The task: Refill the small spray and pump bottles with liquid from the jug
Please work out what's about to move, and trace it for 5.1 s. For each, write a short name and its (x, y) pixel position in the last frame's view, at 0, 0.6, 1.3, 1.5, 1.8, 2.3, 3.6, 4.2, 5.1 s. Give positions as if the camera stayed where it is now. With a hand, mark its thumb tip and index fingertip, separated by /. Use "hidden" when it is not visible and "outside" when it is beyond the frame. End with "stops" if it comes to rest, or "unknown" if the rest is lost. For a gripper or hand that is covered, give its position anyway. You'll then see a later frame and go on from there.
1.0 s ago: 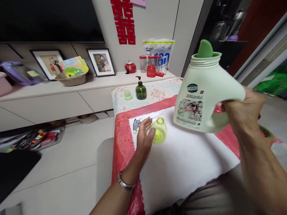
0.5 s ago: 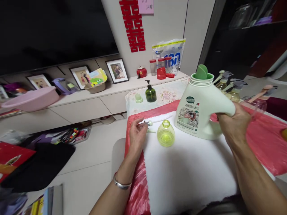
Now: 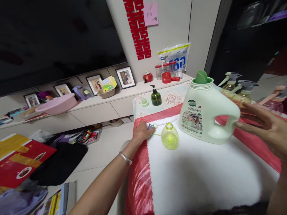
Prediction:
gray and pale green trigger spray head: (151, 127) (147, 123) (126, 96) (132, 93) (134, 91) (157, 107) (165, 119) (165, 117) (163, 121)
left hand: (154, 129)/(148, 126) (150, 122)/(147, 126) (130, 100)/(127, 98) (136, 98)/(133, 96) (137, 96)/(135, 95) (154, 110)/(156, 111) (163, 120)/(163, 109) (164, 122)/(163, 114) (173, 131)/(169, 121)
right hand: (234, 124)/(242, 104) (239, 124)/(245, 109) (237, 123)/(243, 110) (237, 123)/(243, 110) (238, 122)/(244, 110) (277, 112)/outside (176, 138)/(175, 120) (173, 145)/(166, 131) (179, 137)/(172, 127)

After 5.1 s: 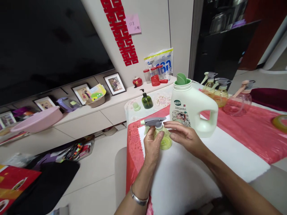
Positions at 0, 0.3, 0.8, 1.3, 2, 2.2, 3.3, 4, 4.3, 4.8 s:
left hand: (164, 131)/(160, 122) (161, 130)/(160, 123) (159, 126)/(160, 123) (159, 127)/(159, 123) (157, 128)/(160, 124) (155, 127)/(157, 122) (161, 129)/(161, 123) (156, 128)/(158, 125) (161, 128)/(159, 123) (158, 128)/(160, 127)
right hand: (170, 136)/(163, 128) (169, 135)/(161, 126) (169, 136)/(162, 126) (169, 137)/(162, 127) (167, 138)/(161, 127) (168, 139)/(161, 128) (167, 139)/(162, 126) (167, 141)/(161, 134) (167, 139)/(163, 134) (166, 139)/(162, 126)

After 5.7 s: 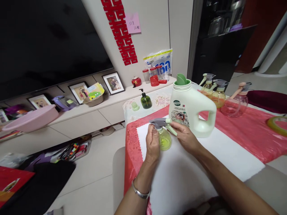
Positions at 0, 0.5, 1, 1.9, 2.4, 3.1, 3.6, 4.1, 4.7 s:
yellow-green clear spray bottle: (164, 140) (164, 140) (162, 140) (163, 140) (162, 140) (162, 138) (163, 133) (158, 132) (156, 131)
gray and pale green trigger spray head: (161, 122) (161, 123) (159, 125) (156, 123) (155, 123) (159, 118) (159, 103) (154, 104) (153, 103)
left hand: (155, 128)/(160, 126) (155, 127)/(161, 128) (153, 129)/(153, 123) (153, 127)/(152, 125) (153, 127)/(152, 124) (162, 133)/(162, 126) (153, 134)/(170, 130) (151, 135)/(164, 128) (151, 136)/(160, 127)
right hand: (168, 129)/(162, 123) (161, 130)/(157, 127) (160, 130)/(157, 125) (158, 131)/(155, 126) (157, 132)/(154, 125) (160, 130)/(160, 123) (162, 114)/(161, 110) (155, 114)/(157, 111) (152, 114)/(157, 112)

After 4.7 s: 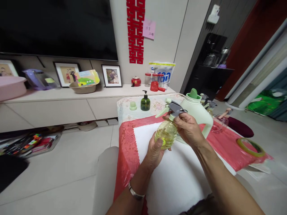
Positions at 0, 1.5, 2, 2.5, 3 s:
yellow-green clear spray bottle: (166, 134) (230, 134) (229, 134) (231, 132) (231, 132)
gray and pale green trigger spray head: (175, 109) (244, 122) (242, 121) (244, 120) (244, 120)
left hand: (162, 138)/(165, 131) (172, 140)/(170, 136) (173, 139)/(171, 136) (172, 140)/(171, 137) (169, 134)/(165, 131)
right hand: (173, 117)/(170, 117) (243, 121)/(241, 122) (239, 121)/(237, 121) (247, 133)/(249, 131) (204, 126)/(206, 121)

